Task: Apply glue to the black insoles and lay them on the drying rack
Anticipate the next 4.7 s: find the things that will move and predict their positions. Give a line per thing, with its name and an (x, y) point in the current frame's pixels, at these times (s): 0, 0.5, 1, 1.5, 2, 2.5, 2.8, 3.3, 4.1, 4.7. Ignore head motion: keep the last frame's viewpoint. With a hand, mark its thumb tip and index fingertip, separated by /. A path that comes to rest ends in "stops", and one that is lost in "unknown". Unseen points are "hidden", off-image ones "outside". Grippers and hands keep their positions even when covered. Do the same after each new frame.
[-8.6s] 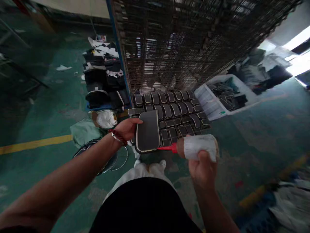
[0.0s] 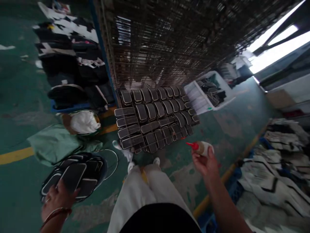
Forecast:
glue bottle with red nozzle: (202, 149) (205, 159) (217, 163) (285, 167) (289, 170) (269, 162) (266, 162) (263, 164) (254, 161) (248, 178)
black insole with white edge: (71, 181) (87, 172) (118, 157) (190, 190) (194, 210) (188, 206) (184, 199) (180, 186) (184, 182) (171, 177)
right hand: (208, 146)/(202, 145) (212, 156)/(208, 155) (228, 160)/(220, 158) outside/(287, 156) outside/(285, 158) (301, 163)/(266, 151) (295, 161)/(262, 151) (288, 163)/(259, 152) (281, 162)/(251, 153) (268, 182)/(247, 170)

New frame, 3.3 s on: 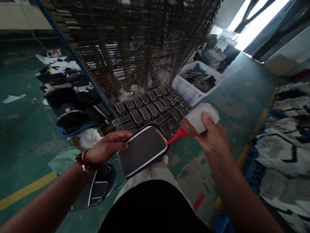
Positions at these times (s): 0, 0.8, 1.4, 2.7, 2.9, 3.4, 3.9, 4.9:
glue bottle with red nozzle: (198, 121) (195, 121) (185, 133) (182, 131) (178, 135) (185, 125) (180, 129) (173, 140)
black insole with white edge: (142, 151) (144, 148) (140, 149) (136, 133) stops
left hand: (132, 147)/(135, 141) (137, 144)/(137, 136) (137, 139)/(137, 132) (124, 134)/(125, 126) (124, 134)/(124, 126) (124, 135)/(125, 128) stops
right hand: (203, 113)/(200, 114) (203, 115)/(196, 117) (190, 129)/(188, 128) (187, 130)/(187, 122) (181, 134)/(183, 124) (188, 124)/(189, 117) (184, 128)/(186, 119) (175, 139)/(177, 130)

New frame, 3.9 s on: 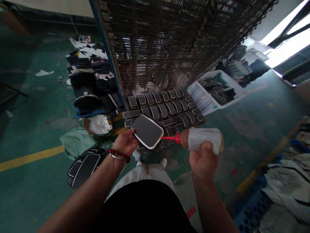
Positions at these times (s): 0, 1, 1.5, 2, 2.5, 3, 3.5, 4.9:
glue bottle with red nozzle: (201, 140) (189, 148) (197, 145) (166, 149) (181, 150) (212, 132) (228, 126) (202, 140)
black insole with white edge: (147, 132) (147, 131) (142, 125) (160, 130) (157, 138) (155, 137) (155, 143) (151, 147)
left hand: (136, 131)/(137, 123) (135, 131)/(137, 123) (140, 132)/(138, 130) (161, 140)/(159, 141) (137, 130)/(141, 128) (144, 142)/(150, 125) (139, 146)/(147, 126) (144, 145)/(148, 135)
right hand: (206, 140)/(208, 130) (193, 148)/(195, 139) (204, 142)/(195, 138) (176, 143)/(170, 141) (187, 141)/(177, 138) (222, 126)/(211, 123) (242, 121)/(233, 118) (211, 138)/(206, 136)

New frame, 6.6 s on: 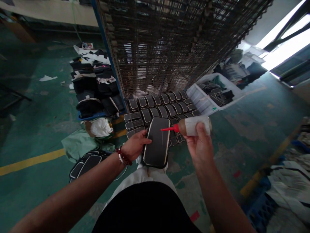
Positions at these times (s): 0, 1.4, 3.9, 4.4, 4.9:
glue bottle with red nozzle: (194, 127) (232, 144) (221, 156) (211, 145) (190, 141)
black insole with white edge: (157, 142) (164, 129) hidden hidden hidden
black insole with white edge: (89, 165) (89, 165) hidden hidden (84, 181)
left hand: (155, 142)/(155, 134) (164, 133)/(161, 129) (169, 130)/(168, 129) unknown
right hand: (201, 122)/(198, 121) (240, 142)/(232, 141) (221, 154)/(218, 155) (212, 144)/(209, 143) (193, 139)/(189, 138)

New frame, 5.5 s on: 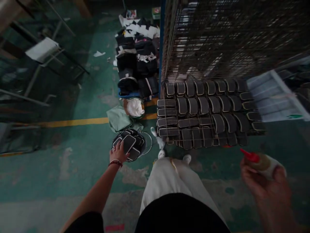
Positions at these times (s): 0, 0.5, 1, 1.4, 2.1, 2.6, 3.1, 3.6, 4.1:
glue bottle with red nozzle: (259, 168) (268, 176) outside outside hidden hidden outside outside outside
black insole with white edge: (126, 145) (154, 150) (227, 176) (249, 209) (250, 216) (243, 195) (232, 174) (236, 175) (232, 187)
left hand: (127, 153)/(122, 141) (156, 141)/(161, 143) (225, 172)/(222, 165) (237, 194)/(248, 193) (236, 196)/(246, 189) (231, 177)/(236, 169) (224, 161)/(224, 152) (227, 166)/(226, 156) (225, 174)/(226, 165)

